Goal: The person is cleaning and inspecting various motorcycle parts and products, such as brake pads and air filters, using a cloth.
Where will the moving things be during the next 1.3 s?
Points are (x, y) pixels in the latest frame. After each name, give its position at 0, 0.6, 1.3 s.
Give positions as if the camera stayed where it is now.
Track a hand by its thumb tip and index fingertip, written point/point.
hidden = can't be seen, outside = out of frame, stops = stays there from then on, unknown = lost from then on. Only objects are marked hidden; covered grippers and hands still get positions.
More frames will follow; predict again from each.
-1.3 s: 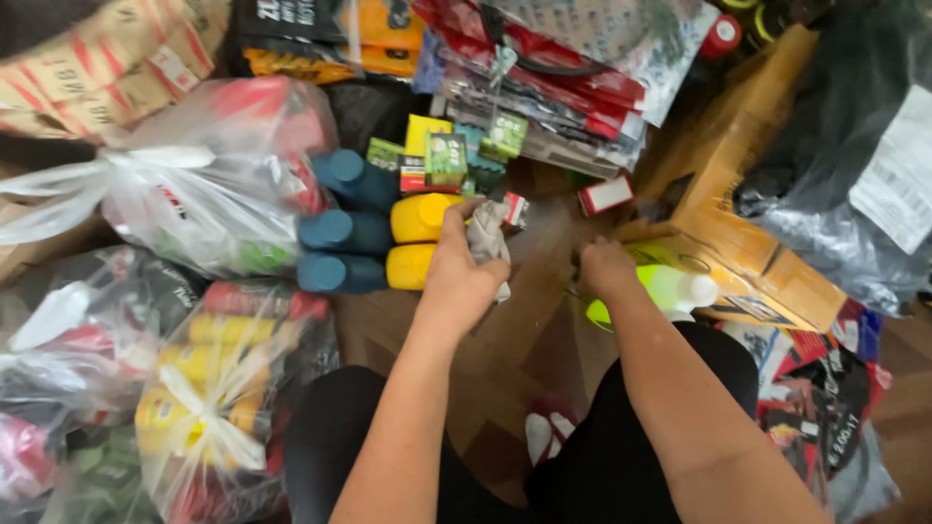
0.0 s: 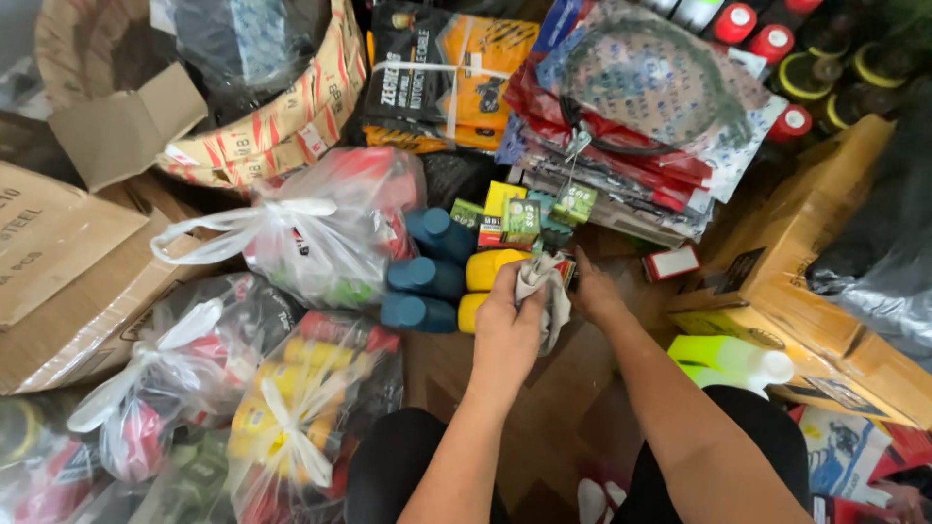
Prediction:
crumpled grey-white cloth: (543, 291) (552, 288) (576, 283)
left hand: (538, 284)/(530, 263) (550, 285)/(545, 262) (575, 282)/(553, 235)
right hand: (563, 287)/(577, 245) (550, 308)/(560, 284) (594, 283)/(569, 258)

